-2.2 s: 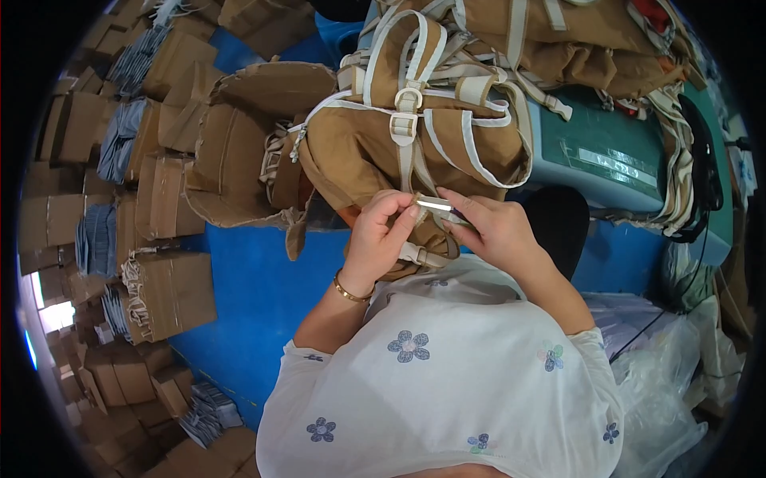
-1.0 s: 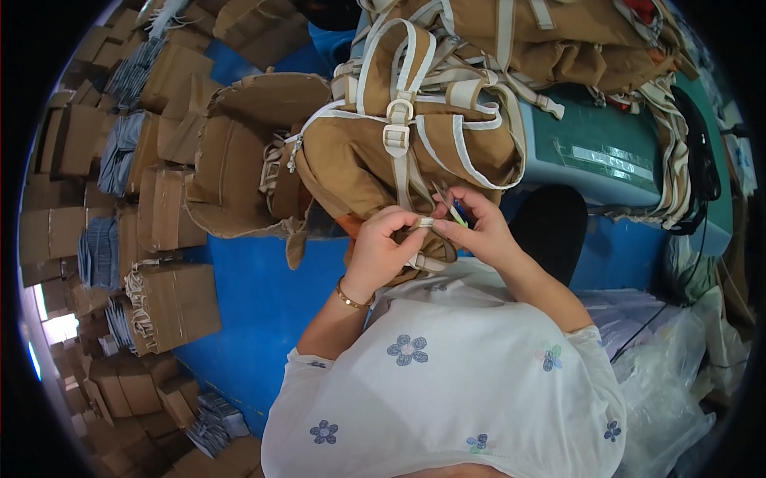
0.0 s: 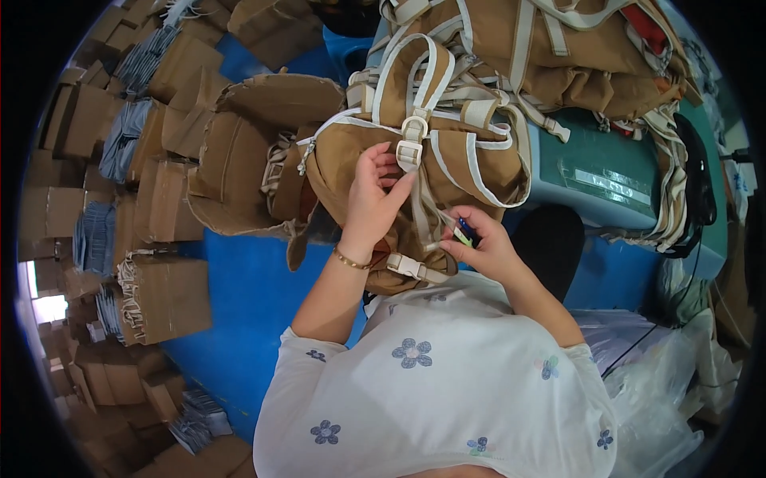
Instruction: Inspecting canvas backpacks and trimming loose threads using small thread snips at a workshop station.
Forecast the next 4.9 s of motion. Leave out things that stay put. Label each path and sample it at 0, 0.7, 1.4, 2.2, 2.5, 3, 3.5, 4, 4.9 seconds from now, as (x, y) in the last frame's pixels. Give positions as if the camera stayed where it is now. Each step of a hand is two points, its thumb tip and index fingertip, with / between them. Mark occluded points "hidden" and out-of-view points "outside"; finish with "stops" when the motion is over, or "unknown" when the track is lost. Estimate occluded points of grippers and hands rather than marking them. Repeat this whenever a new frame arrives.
small blue and green thread snips: (461, 229) (464, 205) (464, 203) (440, 220) (435, 228) (447, 220) (470, 188) (462, 184) (502, 227)
left hand: (411, 176)/(389, 148) (416, 200)/(402, 166) (414, 231)/(410, 219) (399, 220)/(392, 218) (403, 229)/(392, 224) (408, 228)/(396, 221) (365, 218)/(358, 212) (431, 224)/(408, 199) (370, 207)/(366, 184)
right hand: (445, 249)/(447, 220) (450, 222)/(454, 185) (451, 218)/(455, 179) (449, 230)/(439, 196) (443, 239)/(431, 204) (445, 234)/(446, 202) (444, 204)/(457, 185) (437, 197)/(450, 179) (480, 236)/(491, 215)

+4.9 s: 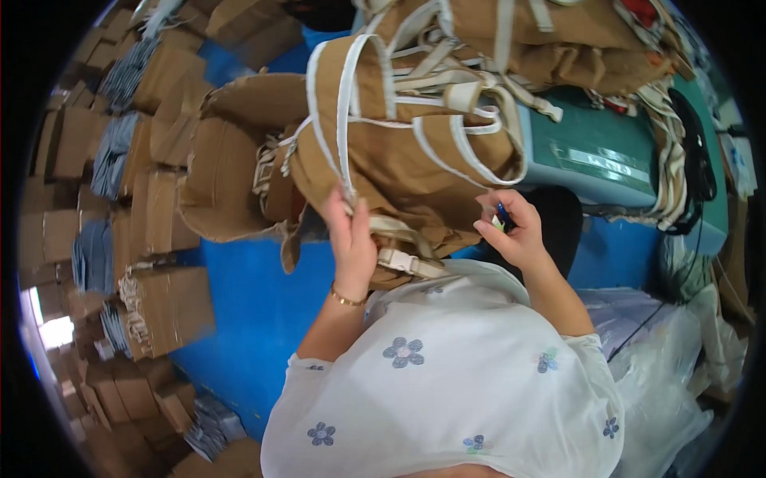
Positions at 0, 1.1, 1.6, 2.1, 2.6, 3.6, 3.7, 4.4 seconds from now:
small blue and green thread snips: (497, 214) (446, 233) (449, 235) (466, 228) (482, 221) (540, 183) (541, 184) (525, 144)
left hand: (358, 203)/(353, 179) (399, 211)/(418, 196) (404, 212)/(422, 198) (389, 212)/(408, 199) (380, 222)/(396, 200) (463, 123)/(479, 101) (467, 120)/(484, 97) (459, 134)/(459, 126)
right hand: (474, 224)/(484, 202) (449, 250)/(445, 215) (454, 251)/(450, 219) unknown

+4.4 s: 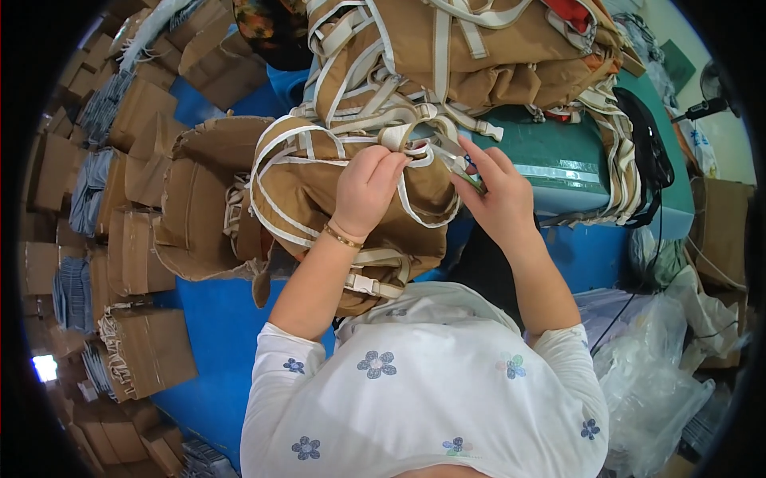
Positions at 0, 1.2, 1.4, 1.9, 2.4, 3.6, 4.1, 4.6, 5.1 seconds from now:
tan canvas backpack with white trim: (356, 206) (346, 203) (346, 201) (346, 198) (349, 204) (350, 230) (347, 246) (311, 262) (309, 229)
small blue and green thread snips: (463, 166) (427, 158) (427, 156) (509, 194) (476, 197) (493, 165) (497, 178) (460, 136) (639, 231)
left hand: (404, 165)/(403, 157) (410, 169)/(405, 162) (409, 168)/(404, 161) (404, 233)/(401, 221) (381, 191)/(405, 169) (381, 220)/(373, 185) (345, 272)/(336, 254) (210, 262)/(213, 245) (302, 81)/(292, 97)
right hand: (457, 178)/(462, 141) (459, 165)/(438, 147) (465, 170)/(438, 147) (485, 198)/(491, 185) (455, 199)/(463, 193) (472, 175)/(475, 170) (467, 193)/(480, 178) (431, 156)/(438, 134) (587, 196)/(635, 190)

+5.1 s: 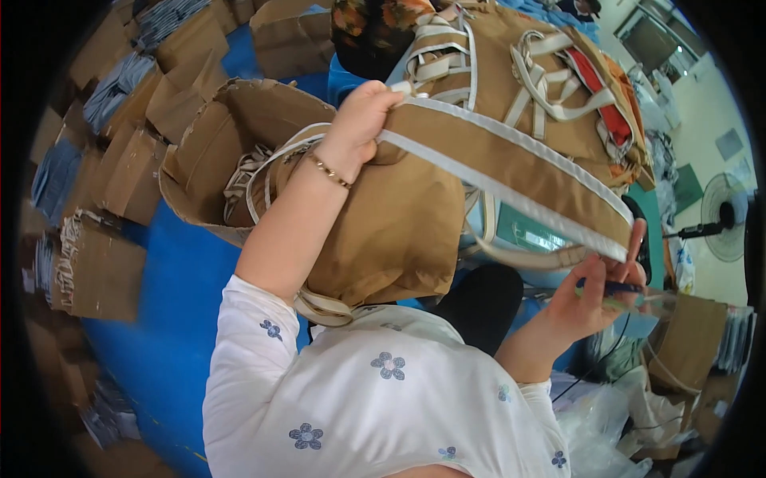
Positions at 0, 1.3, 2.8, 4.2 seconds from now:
small blue and green thread snips: (625, 293) (460, 277) (494, 174) (455, 236)
left hand: (403, 91)/(390, 100) (396, 196)/(415, 187) (443, 212)/(443, 191) (427, 222)/(420, 212)
right hand: (593, 262)/(628, 264) (439, 285)/(446, 280) (485, 162)/(471, 141) (452, 243)/(465, 221)

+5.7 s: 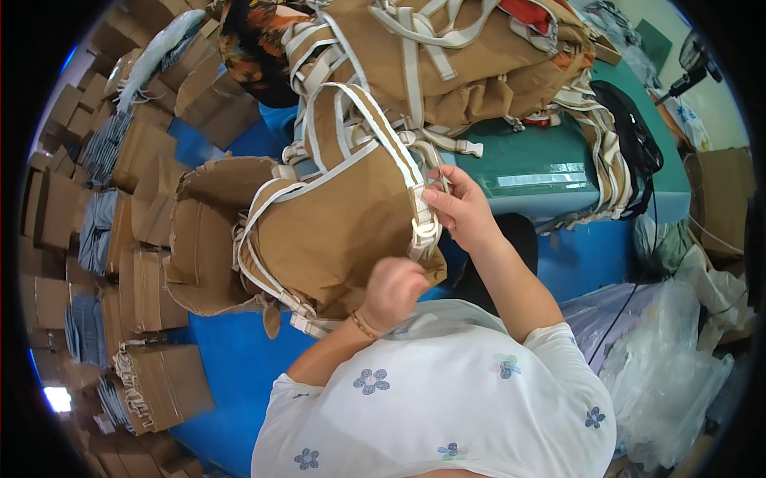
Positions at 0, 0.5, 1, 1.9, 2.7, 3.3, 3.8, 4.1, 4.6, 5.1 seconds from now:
tan canvas backpack with white trim: (337, 237) (335, 236) (332, 234) (328, 234) (330, 234) (330, 233) (332, 232) (327, 236) (327, 245) (323, 231)
small blue and green thread snips: (443, 182) (441, 187) (454, 217) (451, 221) (453, 227) (455, 229) (457, 231) (465, 222) (450, 231) (435, 203)
left hand: (426, 282)/(422, 278) (434, 239)/(419, 220) (413, 234)/(405, 217) (417, 238)/(412, 219) (409, 231)/(416, 209) (413, 224)/(415, 213) (410, 226)/(415, 211) (403, 229)/(399, 210) (346, 217)/(364, 192) (349, 286)/(386, 253)
right hand: (428, 192)/(430, 175) (429, 196)/(428, 186) (437, 223)/(448, 193) (447, 230)/(449, 197) (457, 242)/(459, 215) (459, 244)/(460, 219) (461, 243)/(461, 218) (456, 235)/(460, 209) (434, 230)/(442, 226) (426, 208)/(427, 200)

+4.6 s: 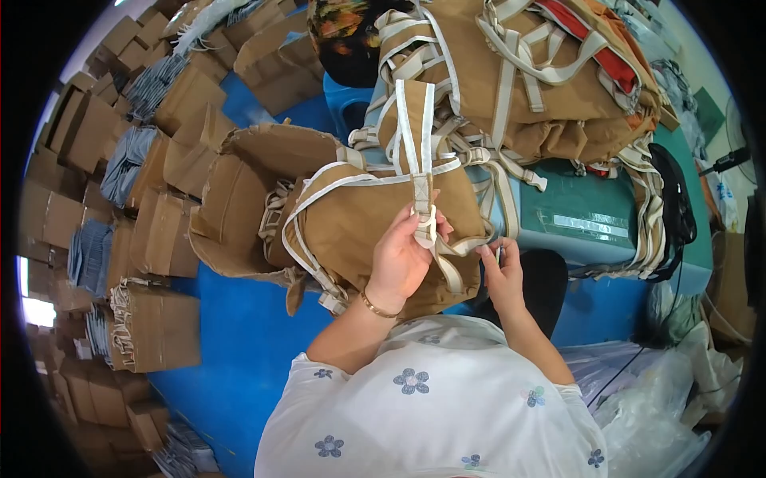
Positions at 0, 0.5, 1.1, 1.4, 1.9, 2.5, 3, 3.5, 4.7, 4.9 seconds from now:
tan canvas backpack with white trim: (381, 237) (391, 223) (397, 236) (393, 248) (374, 256) (377, 235) (384, 234) (386, 234) (396, 228) (397, 230)
small blue and green thread snips: (498, 252) (497, 223) (593, 250) (564, 261) (479, 252) (489, 201) (481, 202) (501, 210) (484, 245) (477, 255)
left hand: (414, 215)/(434, 195) (415, 284)/(456, 261) (343, 202)/(353, 187) (347, 198)/(353, 186) (408, 195)/(394, 161) (442, 260)/(456, 251) (445, 254)/(457, 249) (435, 242)/(447, 234) (434, 239)/(436, 233) (436, 244)/(438, 236)
right hand: (483, 248)/(491, 246) (488, 226)/(488, 218) (571, 238)/(588, 227) (547, 254)/(560, 236) (451, 261)/(463, 240) (464, 207)/(474, 198) (452, 212)/(464, 198) (474, 217)/(483, 208) (470, 253)/(479, 232) (472, 270)/(475, 237)

